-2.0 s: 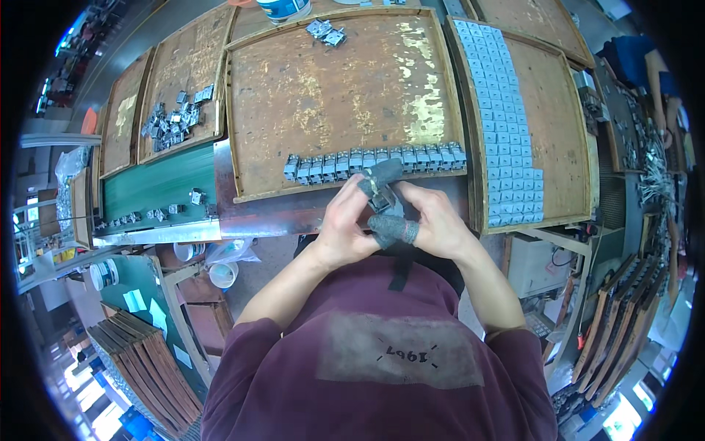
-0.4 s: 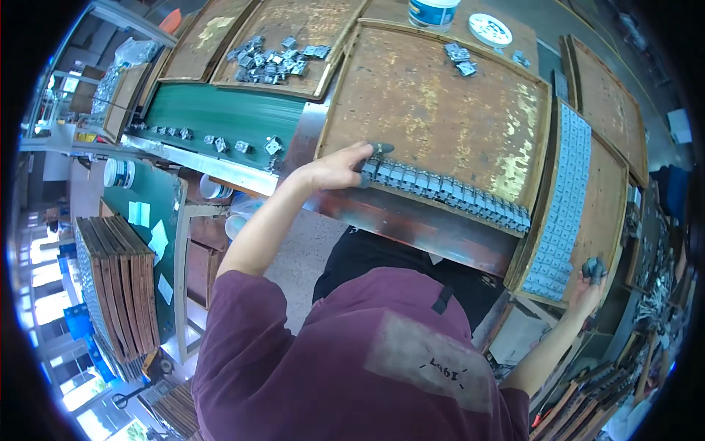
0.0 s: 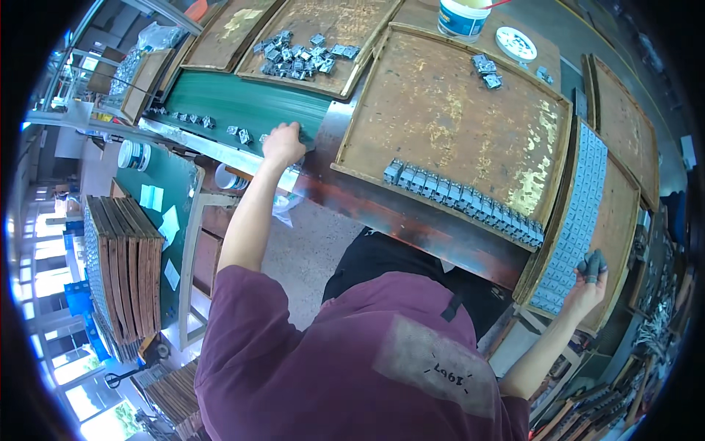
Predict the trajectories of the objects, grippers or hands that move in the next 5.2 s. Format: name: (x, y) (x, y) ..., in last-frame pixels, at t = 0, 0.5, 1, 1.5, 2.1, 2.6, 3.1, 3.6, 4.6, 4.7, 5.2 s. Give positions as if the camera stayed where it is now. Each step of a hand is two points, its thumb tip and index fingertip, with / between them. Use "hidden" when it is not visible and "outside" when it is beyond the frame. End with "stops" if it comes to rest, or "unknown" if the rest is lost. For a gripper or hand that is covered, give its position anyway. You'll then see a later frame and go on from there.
metal latch body: (295, 140) (370, 112) (490, 232) (500, 229) (500, 241) (485, 226) (373, 163) (385, 167) stops
metal latch body: hidden hidden hidden hidden hidden hidden (285, 149) (252, 137) (477, 238) (479, 241) (490, 240)
gray metal cover plate: (588, 268) (562, 253) (500, 244) (502, 238) (493, 248) hidden hidden hidden hidden hidden hidden
gray metal cover plate: hidden hidden hidden hidden hidden hidden (575, 286) (593, 288) (492, 250) (494, 251) (500, 249)
left hand: (296, 141)/(290, 129) (366, 122)/(372, 105) (468, 240)/(489, 217) (478, 239)/(497, 211) (483, 257)/(508, 214) (460, 240)/(485, 206) (356, 167)/(376, 155) (287, 135)/(278, 131) (475, 256)/(492, 227) (477, 254)/(495, 228) (483, 252)/(501, 228)
right hand: (591, 265)/(596, 254) (567, 247)/(574, 233) (499, 252)/(517, 237) (507, 253)/(514, 236) (485, 252)/(491, 237) (502, 260)/(512, 249) (575, 281)/(574, 279) (595, 285)/(601, 276) (488, 258)/(504, 245) (490, 260)/(505, 245) (495, 256)/(511, 242)

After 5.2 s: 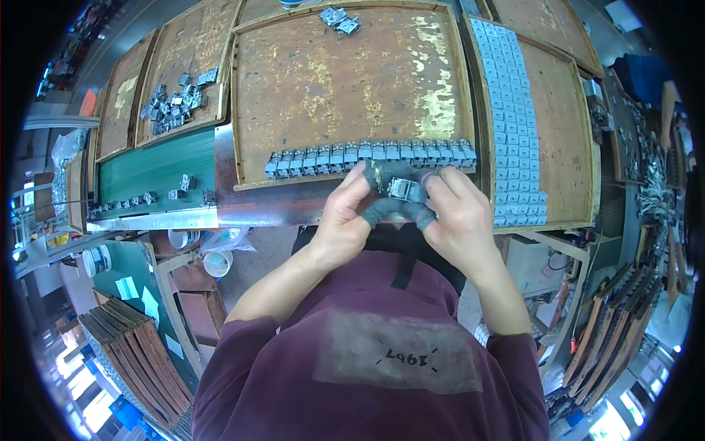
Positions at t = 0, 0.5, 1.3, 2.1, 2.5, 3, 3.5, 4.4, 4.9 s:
metal latch body: (399, 189) (393, 199) (390, 202) (264, 168) stops
metal latch body: hidden hidden hidden (195, 180) (189, 183) (324, 174) (389, 210) (403, 192) (389, 188)
gray metal cover plate: hidden hidden hidden (558, 202) (549, 178) (441, 186) (415, 209) (425, 198) (399, 196)
left hand: (396, 205)/(404, 170) (407, 219)/(406, 166) (384, 214)/(398, 172) (238, 163)/(244, 145) (201, 182)/(196, 173) (316, 182)/(322, 150) (385, 224)/(392, 189) (394, 207)/(401, 174) (395, 209)/(393, 154)
right hand: (416, 202)/(424, 179) (391, 216)/(408, 194) (419, 215)/(436, 198) (562, 193)/(561, 191) (555, 175)/(557, 163) (434, 200)/(443, 167) (419, 220)/(426, 194) (431, 211)/(433, 190) (404, 210)/(413, 187)

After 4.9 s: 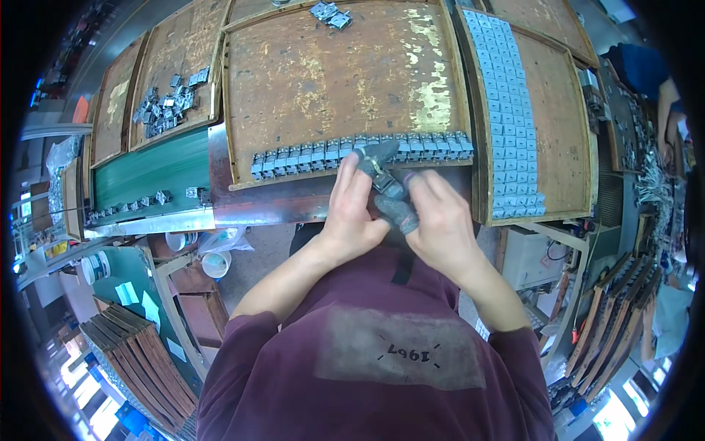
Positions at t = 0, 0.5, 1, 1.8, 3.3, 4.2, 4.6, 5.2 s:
metal latch body: (386, 183) (382, 207) (241, 163) (243, 169) stops
metal latch body: hidden hidden hidden (200, 186) (259, 50) stops
metal latch body: hidden hidden hidden hidden (335, 167) (359, 191) (364, 171) (353, 189)
gray metal cover plate: hidden hidden (545, 202) (550, 183) (454, 164) (390, 194) (389, 174) (371, 193)
left hand: (392, 203)/(388, 148) (383, 223)/(388, 182) (237, 171)/(248, 152) (205, 190)/(196, 182) (367, 169)/(367, 154) (360, 206)/(361, 168) (365, 194)/(367, 159) (374, 211)/(357, 151)
right hand: (401, 205)/(409, 181) (380, 224)/(393, 197) (545, 199)/(548, 194) (556, 178)/(559, 172) (453, 157)/(451, 142) (388, 207)/(401, 182) (395, 191)/(399, 170) (359, 211)/(372, 181)

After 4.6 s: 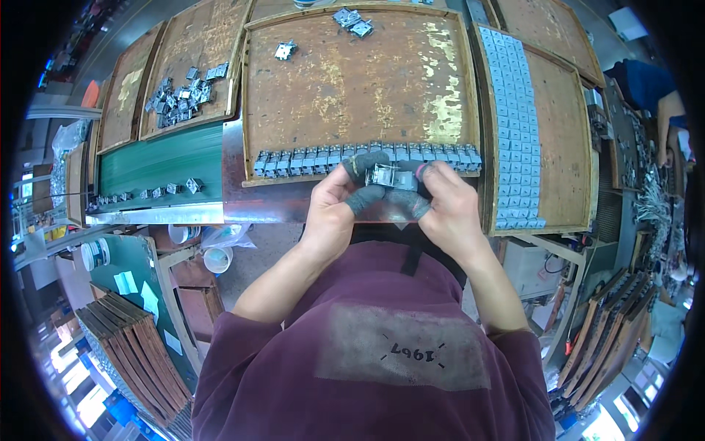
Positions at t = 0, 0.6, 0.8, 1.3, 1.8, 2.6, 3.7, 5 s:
metal latch body: (383, 175) (375, 192) (376, 203) (371, 198) (243, 162) (257, 169) (251, 170) (251, 170)
metal latch body: (193, 185) (193, 185) (193, 185) (193, 185) (193, 185) (193, 185) (384, 192) (228, 170)
gray metal cover plate: (404, 180) (386, 197) (388, 205) hidden hidden hidden hidden hidden
gray metal cover plate: hidden hidden hidden hidden hidden (563, 224) (409, 194) hidden
left hand: (380, 197)/(384, 165) (388, 214)/(377, 157) (389, 220)/(382, 169) (378, 223)/(378, 172) (228, 173)/(243, 155) (270, 183)/(263, 142) (386, 208)/(390, 164) (253, 176)/(243, 148)
right hand: (408, 196)/(414, 176) (374, 213)/(387, 186) (373, 225)/(381, 204) (368, 218)/(378, 201) (550, 202)/(552, 199) (562, 216)/(564, 215) (409, 205)/(422, 183) (372, 216)/(375, 194)

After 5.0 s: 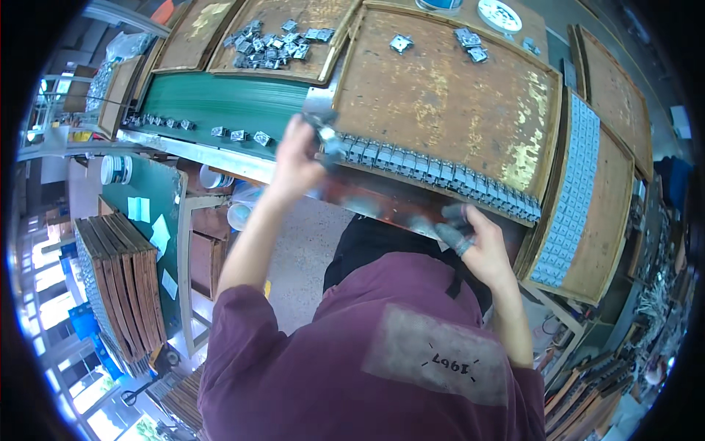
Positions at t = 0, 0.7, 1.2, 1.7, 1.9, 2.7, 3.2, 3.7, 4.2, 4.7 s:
metal latch body: (327, 137) (326, 107) (533, 176) (535, 184) (541, 187) stops
metal latch body: hidden hidden hidden hidden hidden (299, 112) (533, 181) (548, 199) (547, 228) (532, 168)
gray metal cover plate: hidden hidden hidden hidden hidden (583, 173) (538, 203) (538, 208) hidden hidden
left hand: (337, 151)/(337, 120) (318, 125)/(338, 95) (516, 171)/(522, 161) (515, 191)/(524, 164) (493, 174)/(511, 134) (308, 126)/(306, 110) (504, 192)/(514, 160) (513, 212)/(539, 179) (521, 249)/(545, 211) (510, 182)/(518, 164)
right hand: (440, 231)/(448, 212) (465, 244)/(468, 236) (562, 293)/(561, 290) (596, 163)/(594, 160) (592, 126)/(594, 125) (587, 166)/(586, 155) (533, 206)/(541, 185) (533, 219)/(548, 204) (516, 240)/(525, 221) (590, 176)/(587, 178)

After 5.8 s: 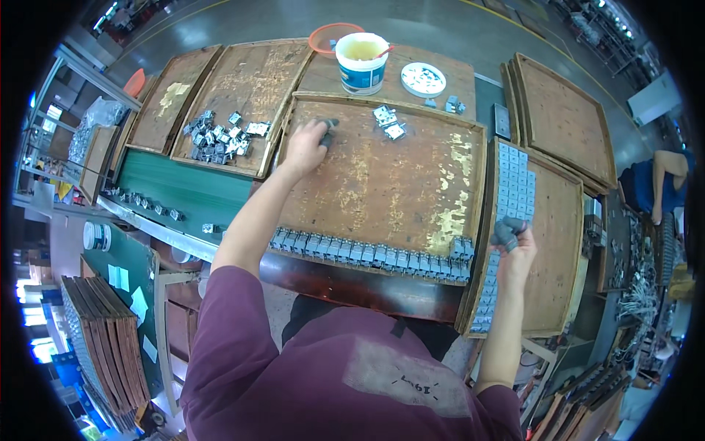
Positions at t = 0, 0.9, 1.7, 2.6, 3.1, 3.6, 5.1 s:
metal latch body: (325, 130) (435, 275) (450, 265) (461, 285) (450, 234) (454, 247) (454, 247)
metal latch body: hidden (236, 233) (236, 233) (236, 233) (236, 233) (236, 233) (434, 278)
gray metal cover plate: (502, 235) (449, 279) (456, 273) hidden hidden hidden hidden
gray metal cover plate: hidden hidden hidden hidden hidden (545, 189) (452, 283)
left hand: (323, 138)/(328, 127) (415, 278)/(439, 258) (433, 275)/(451, 248) (447, 304)/(464, 263) (433, 246)/(442, 226) (414, 239)/(425, 218) (423, 288)/(441, 264)
right hand: (502, 226)/(506, 219) (446, 288)/(462, 271) (453, 283)/(463, 268) (435, 294)/(446, 282) (530, 216)/(527, 220) (538, 176)/(538, 175) (450, 293)/(467, 278)

